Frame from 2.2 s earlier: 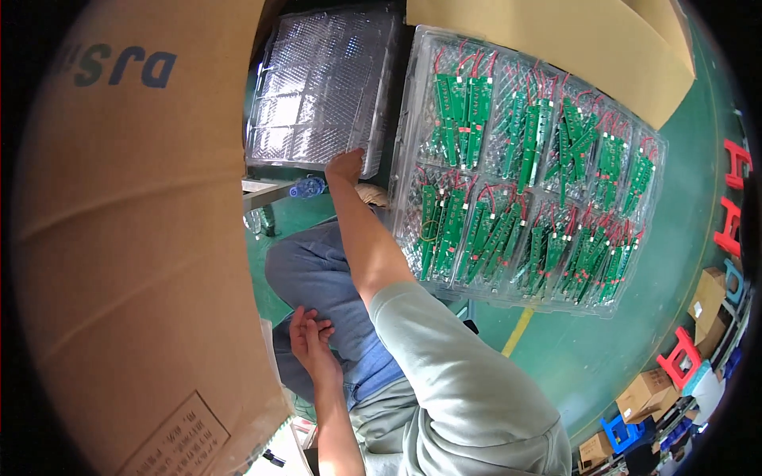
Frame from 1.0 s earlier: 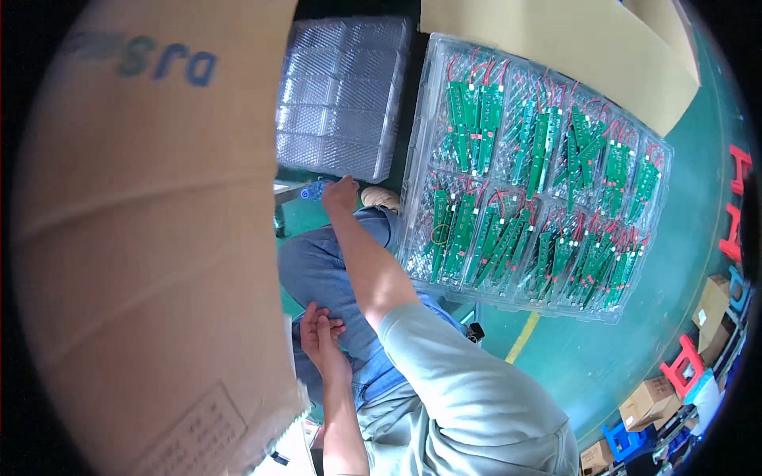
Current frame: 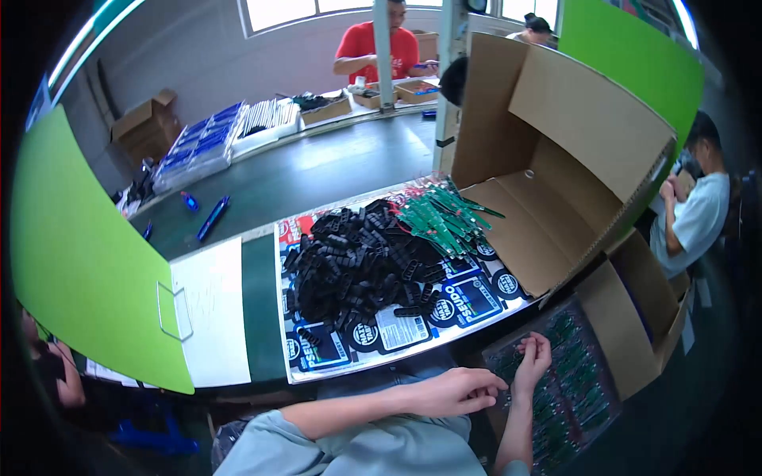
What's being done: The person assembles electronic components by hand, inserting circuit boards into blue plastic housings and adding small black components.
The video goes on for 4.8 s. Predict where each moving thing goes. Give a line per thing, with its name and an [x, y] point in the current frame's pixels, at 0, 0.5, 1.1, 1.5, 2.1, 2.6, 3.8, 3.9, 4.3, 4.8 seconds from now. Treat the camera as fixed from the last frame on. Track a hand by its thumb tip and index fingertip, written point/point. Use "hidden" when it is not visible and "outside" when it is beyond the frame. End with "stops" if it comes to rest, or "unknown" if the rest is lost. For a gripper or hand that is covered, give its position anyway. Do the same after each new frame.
left hand: [492, 401]/[503, 389] [346, 237]/[347, 218] [344, 261]/[340, 224] [331, 259]/[334, 237] [317, 239]/[323, 220] [315, 235]/[314, 216] [311, 236]/[313, 230] [311, 236]/[314, 230] [313, 244]/[312, 236] [314, 246]/[313, 234]
right hand: [531, 338]/[530, 333] [465, 288]/[468, 275] [378, 277]/[373, 250] [378, 281]/[376, 254] [357, 269]/[368, 253] [359, 260]/[367, 244] [426, 254]/[432, 234] [427, 256]/[432, 235] [434, 263]/[434, 239] [432, 267]/[429, 252]

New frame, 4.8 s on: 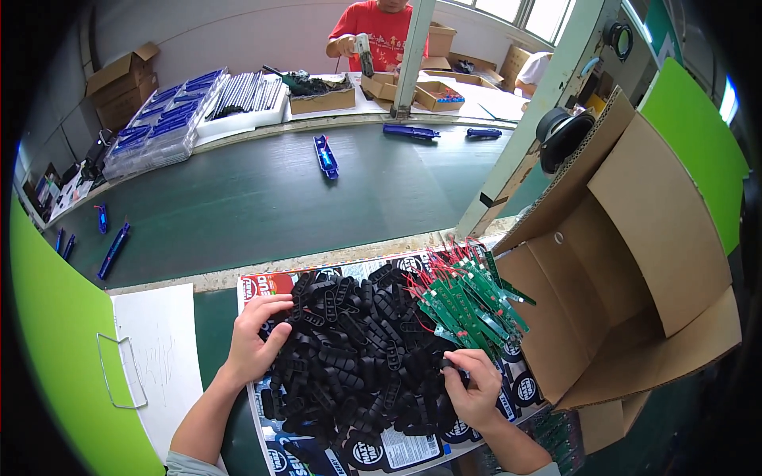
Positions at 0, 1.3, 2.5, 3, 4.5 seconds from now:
blue plastic housing: [411, 131] [411, 131] [411, 131] [411, 131] [383, 211]
small black button piece: [454, 367] [449, 374] [441, 376] [440, 375] [449, 366]
left hand: [292, 327]/[290, 305] [308, 335]/[305, 297] [297, 329]/[297, 297] [266, 276]/[278, 266] [386, 238]/[375, 204]
right hand: [448, 367]/[449, 355] [439, 373]/[443, 366] [434, 372]/[434, 370] [433, 374]/[435, 371] [448, 367]/[452, 361]

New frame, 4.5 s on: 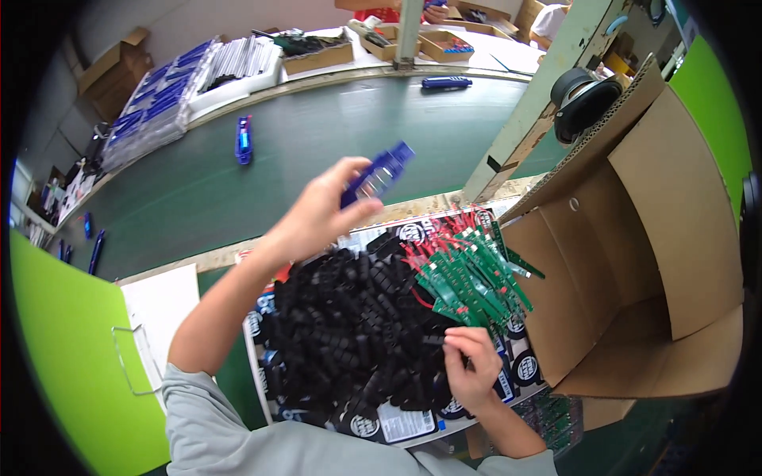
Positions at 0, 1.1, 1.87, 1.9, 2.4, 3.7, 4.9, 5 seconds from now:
blue plastic housing: [375, 177] [440, 417] [295, 300] [293, 301] [293, 326] [246, 330] [218, 361] [224, 356]
small black button piece: [448, 343] [422, 333] [329, 272] [328, 272] [340, 284] [341, 266] hidden hidden
green circuit board with red wires: hidden hidden hidden hidden [511, 302] [205, 410] [197, 372] [203, 363]
left hand: [380, 207]/[368, 167] [387, 342]/[387, 325] [316, 288]/[324, 274] [317, 290]/[325, 275] [328, 302]/[337, 282] [315, 279]/[343, 258] [326, 298]/[349, 266] [336, 305]/[352, 269]
right hand: [447, 343]/[450, 338] [427, 327]/[474, 299] [476, 256]/[482, 246] [474, 258]/[481, 247] [503, 253]/[512, 237] [376, 306]/[382, 274] [350, 279]/[357, 254] [352, 280]/[370, 246]

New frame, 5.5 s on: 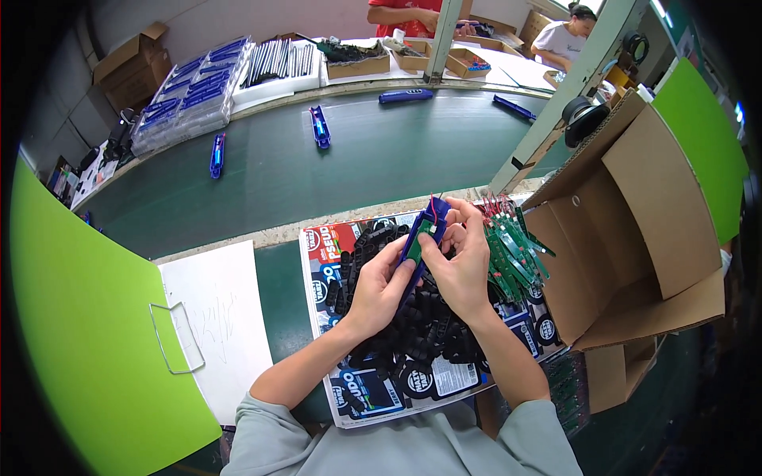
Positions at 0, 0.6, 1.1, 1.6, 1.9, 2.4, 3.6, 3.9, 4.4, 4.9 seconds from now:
blue plastic housing: [420, 242] [309, 181] [280, 171] [233, 173] stops
blue plastic housing: [406, 95] [406, 95] [406, 95] [406, 95] [365, 93] [351, 105] [327, 186] [384, 196] [367, 209] [374, 206]
small black button piece: hidden hidden hidden hidden hidden hidden hidden hidden [425, 232] [402, 215]
green circuit board with red wires: [419, 240] [307, 171] [280, 171] [235, 170] stops
left hand: [413, 262]/[419, 235] [296, 184]/[297, 168] [265, 185]/[267, 174] [324, 221]/[325, 215] [328, 226]/[329, 222] [320, 228]/[321, 227] [330, 207]/[321, 175] [369, 216]/[375, 207] [374, 219]/[380, 210] [385, 230]/[390, 214]
right hand: [421, 238]/[446, 200] [412, 271]/[418, 260] [416, 264]/[422, 256] [399, 154]/[403, 147] [376, 115]/[372, 100] [337, 129]/[340, 125] [370, 183]/[365, 178] [402, 194]/[394, 174] [425, 241]/[419, 232] [412, 213]/[414, 203]

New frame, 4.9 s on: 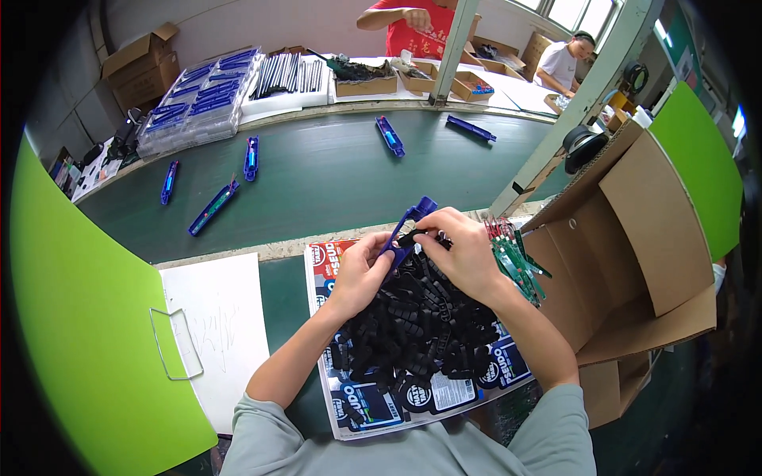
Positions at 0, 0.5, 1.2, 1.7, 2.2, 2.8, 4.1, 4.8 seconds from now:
blue plastic housing: [402, 236] [412, 247] [412, 249] [411, 247] [410, 250] [404, 249] [415, 246] [311, 186]
green circuit board with red wires: hidden hidden [519, 271] [516, 275] [486, 293] [410, 273] [411, 247] [310, 186]
left hand: [392, 251]/[397, 236] [398, 255]/[398, 246] [398, 259]/[401, 242] [400, 257]/[402, 243] [403, 258]/[406, 245] [394, 241]/[407, 226] [405, 260]/[409, 231] [299, 197]/[301, 182]
right hand: [420, 237]/[422, 227] [421, 237]/[445, 197] [501, 268]/[506, 257] [509, 271]/[521, 269] [500, 251]/[501, 245] [445, 252]/[451, 231] [415, 238]/[432, 212] [440, 239]/[443, 227]

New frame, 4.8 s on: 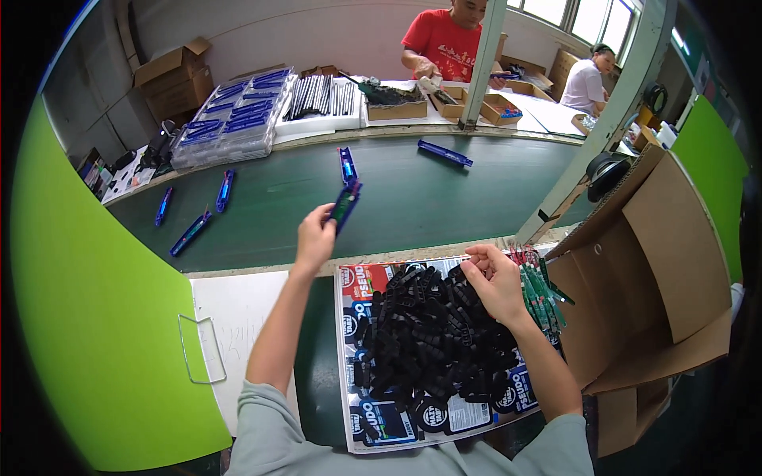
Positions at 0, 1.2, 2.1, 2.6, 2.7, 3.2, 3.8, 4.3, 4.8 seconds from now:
blue plastic housing: [343, 209] [273, 225] stops
blue plastic housing: [444, 154] [432, 170] [425, 260] [437, 263] [437, 267] [444, 264] [445, 269] [443, 268] [447, 277]
small black button piece: hidden hidden [470, 275] [483, 263] [470, 263] [450, 259] [443, 262] [442, 262] [452, 266]
green circuit board with red wires: [342, 209] [275, 223] stops
green circuit board with red wires: hidden hidden hidden hidden hidden hidden hidden [522, 287] [483, 289]
left hand: [331, 219]/[333, 205] [379, 239]/[382, 223] [423, 262]/[428, 253] [434, 269]/[438, 255] [435, 272]/[438, 260] [439, 277]/[441, 272] [436, 274]/[438, 267] [436, 274]/[440, 260] [438, 271]/[449, 266]
right hand: [465, 264]/[468, 253] [460, 174]/[458, 172] [468, 284]/[473, 274] [485, 262]/[485, 251] [483, 255]/[487, 245] [456, 255]/[469, 240] [524, 267]/[531, 264] [520, 291]/[523, 281] [509, 273]/[516, 252]

